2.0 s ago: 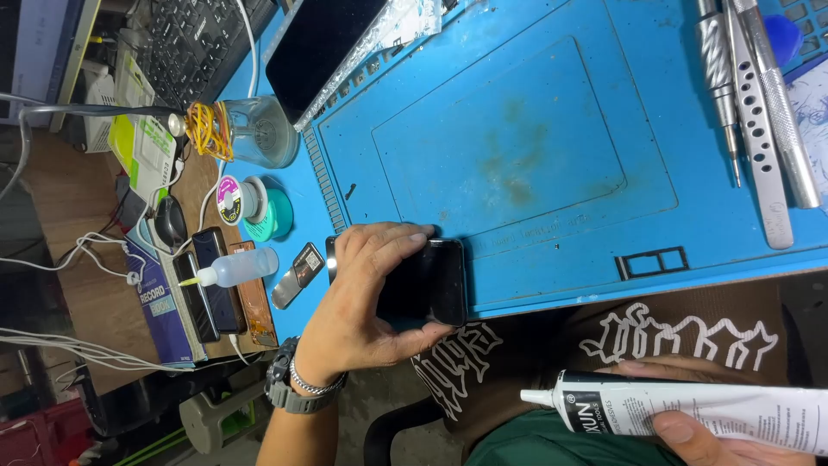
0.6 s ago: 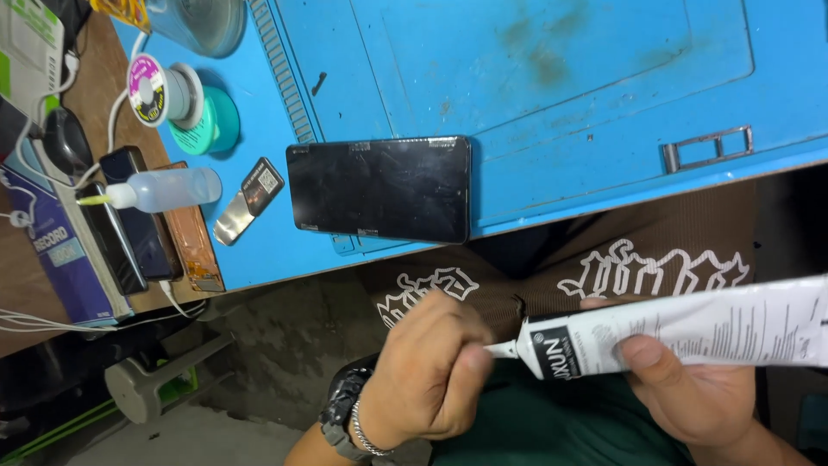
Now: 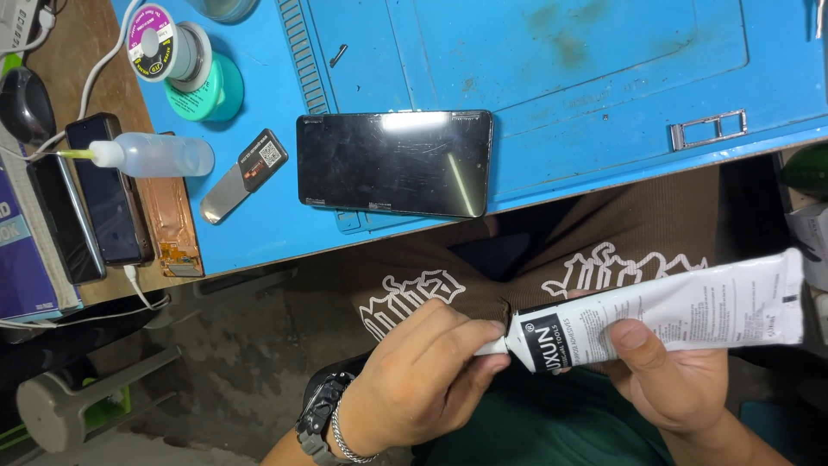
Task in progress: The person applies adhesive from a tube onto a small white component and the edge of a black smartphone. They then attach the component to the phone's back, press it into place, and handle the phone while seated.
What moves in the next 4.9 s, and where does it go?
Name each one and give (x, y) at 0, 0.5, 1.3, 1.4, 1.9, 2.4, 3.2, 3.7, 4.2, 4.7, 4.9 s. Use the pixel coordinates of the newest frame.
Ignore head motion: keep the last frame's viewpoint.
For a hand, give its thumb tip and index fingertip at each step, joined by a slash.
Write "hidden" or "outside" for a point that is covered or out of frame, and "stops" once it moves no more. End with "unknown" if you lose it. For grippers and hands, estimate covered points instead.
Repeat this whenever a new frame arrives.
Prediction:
white SUXUN adhesive tube: (657, 317) (739, 292) (755, 107) (767, 96) (733, 104) (711, 76) (676, 102) (686, 105) (675, 107) stops
small white cap with pin: (490, 347) (444, 332) (410, 205) (406, 209) (409, 186) (402, 155) (443, 160) (451, 162) stops
black smartphone with taped edges: (395, 163) (395, 163) (390, 153) (390, 154) (384, 152) (381, 154) (385, 149) stops
left hand: (501, 361)/(497, 329) (436, 347)/(444, 341) (395, 209)/(400, 233) (390, 212)/(400, 240) (384, 191)/(429, 199) (376, 162)/(410, 193) (420, 164)/(451, 190) (427, 165)/(466, 184) stops
right hand: (617, 328)/(627, 275) (717, 294)/(753, 208) (755, 87)/outside (728, 86)/outside (722, 86)/outside (688, 58)/outside (649, 84)/outside (643, 94)/(706, 58) (650, 94)/(694, 42) (645, 97)/(682, 58) (646, 100)/(707, 27)

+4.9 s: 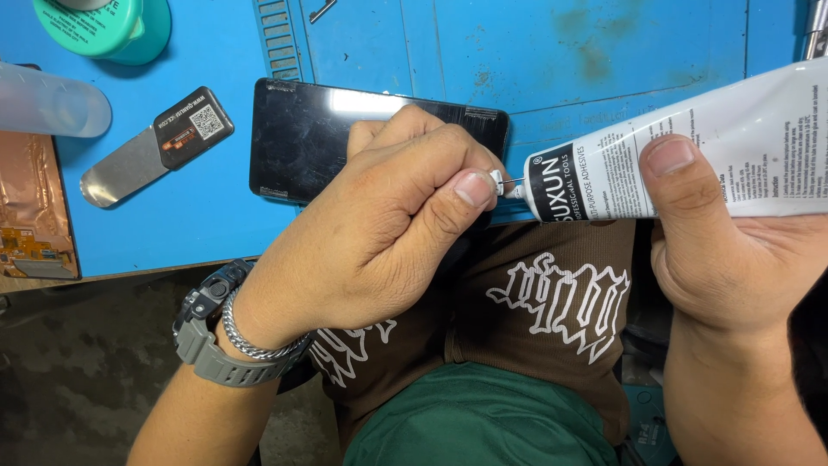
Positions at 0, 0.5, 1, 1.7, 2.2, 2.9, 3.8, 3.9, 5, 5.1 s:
white SUXUN adhesive tube: (693, 155) (695, 157) (692, 163) (691, 177) (687, 178) (686, 180) (679, 187) (679, 188) (673, 201) (673, 203)
small white cap with pin: (494, 183) (493, 182) (494, 185) (495, 188) (494, 192) (495, 194) (494, 201) (494, 202) (494, 210) (495, 211)
black smartphone with taped edges: (378, 150) (383, 149) (384, 148) (390, 147) (392, 146) stops
left hand: (481, 183)/(491, 210) (481, 183)/(498, 206) (481, 182)/(496, 211) (488, 185)/(497, 215) (488, 187)/(494, 218) (489, 187)/(498, 217) (489, 195)/(488, 228) (489, 197)/(488, 230) (491, 203)/(489, 231) (492, 205)/(489, 233)
right hand: (669, 141)/(747, 81) (668, 142)/(751, 92) (666, 148)/(749, 99) (664, 158)/(787, 93) (662, 162)/(765, 98) (666, 162)/(740, 106) (654, 173)/(766, 101) (651, 175)/(769, 101) (651, 184)/(751, 113) (654, 189)/(757, 119)

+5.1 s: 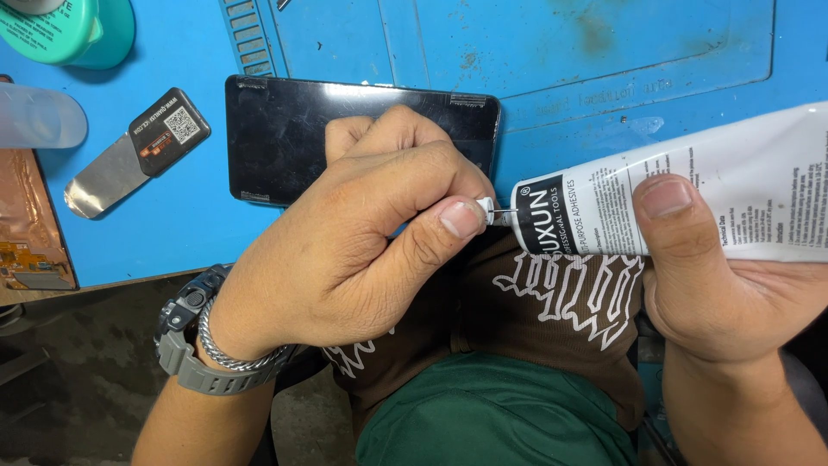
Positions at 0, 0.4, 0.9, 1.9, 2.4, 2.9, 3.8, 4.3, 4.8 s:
white SUXUN adhesive tube: (683, 193) (703, 220) (734, 264) (756, 237) (757, 173) (732, 145) (724, 138) (723, 140) (711, 150)
small white cap with pin: (484, 210) (481, 211) (394, 184) (407, 54) stops
black smartphone with taped edges: (362, 148) (359, 149) (373, 151) (363, 154) (426, 147) stops
left hand: (470, 212)/(475, 237) (463, 212)/(470, 237) (411, 189)/(396, 178) (427, 231)/(384, 89) (482, 225)/(437, 64) (479, 197)/(538, 151) stops
right hand: (662, 177)/(782, 93) (711, 197)/(749, 153) (751, 256)/(734, 187) (787, 230)/(771, 131) (734, 145)/outside (712, 114)/(689, 139) (711, 105)/(656, 149) (709, 108)/(652, 155) (701, 127)/(675, 147)

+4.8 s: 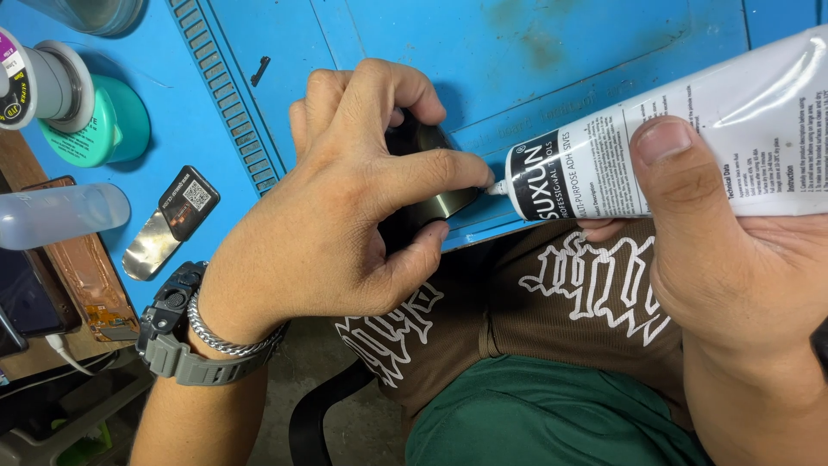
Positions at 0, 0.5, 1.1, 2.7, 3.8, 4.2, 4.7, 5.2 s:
white SUXUN adhesive tube: (678, 144) (673, 153) (666, 200) outside (821, 253) outside (822, 240) (801, 254)
black smartphone with taped edges: (378, 197) (377, 199) (374, 200) (356, 209) (370, 218) (355, 234) (376, 208) (375, 203)
left hand: (437, 230)/(488, 182) (438, 227)/(490, 188) (427, 227)/(477, 137) (376, 272)/(347, 89) (401, 281)/(351, 115) (378, 287)/(330, 141) (415, 258)/(402, 154) (490, 248)/(515, 225)
right hand: (662, 122)/(641, 144) (659, 126)/(634, 159) (619, 197)/(779, 100) (741, 238)/outside outside/(774, 218) outside outside/(806, 175) outside/(770, 209)

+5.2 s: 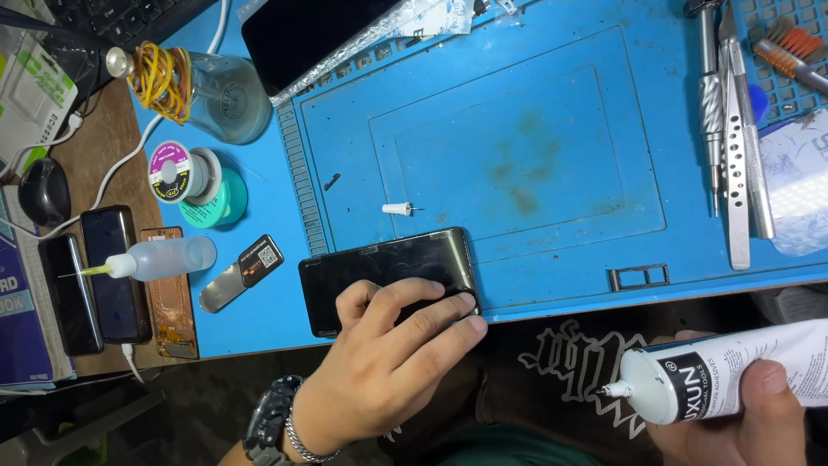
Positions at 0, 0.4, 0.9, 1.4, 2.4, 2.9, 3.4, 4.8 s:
white SUXUN adhesive tube: (732, 373) (727, 375) (729, 372) (729, 373) (602, 464) outside outside (623, 310)
small white cap with pin: (397, 208) (397, 208) (397, 208) (397, 208) (441, 450) outside (425, 457) (516, 279)
left hand: (460, 334)/(478, 320) (471, 339)/(483, 333) (458, 343)/(486, 342) (425, 390)/(427, 381) outside/(436, 461) outside outside/(438, 460) (448, 398)/(428, 360)
right hand: (801, 362)/(714, 329) (775, 368)/(702, 331) (744, 368)/(722, 328) (766, 367)/(727, 309) (672, 374)/(596, 348) (665, 380)/(607, 340) (601, 399)/outside (647, 240)/(669, 194)

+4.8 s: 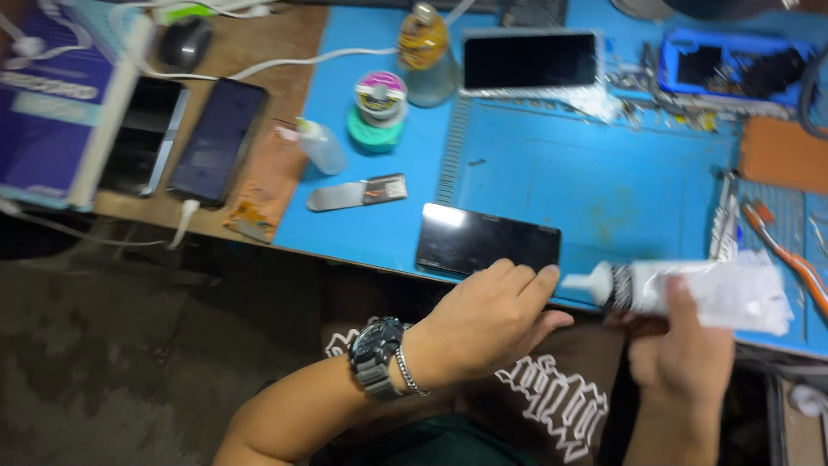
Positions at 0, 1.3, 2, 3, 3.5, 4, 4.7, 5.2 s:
white SUXUN adhesive tube: (686, 293) hidden hidden hidden (665, 223) stops
small white cap with pin: (577, 281) hidden hidden hidden (609, 175) stops
left hand: (562, 315)/(553, 289) (338, 251)/(338, 239) (340, 256)/(338, 251) (345, 260)/(344, 254) (321, 267)/(334, 252) (325, 263)/(335, 257) (379, 315)/(384, 303) (445, 358)/(460, 331)
right hand: (677, 278)/(688, 261) (465, 376)/(458, 369) (484, 372)/(476, 363) (471, 371)/(463, 362) (475, 377)/(467, 369) (470, 377)/(463, 370) (457, 365)/(452, 357) (461, 340)/(459, 331)

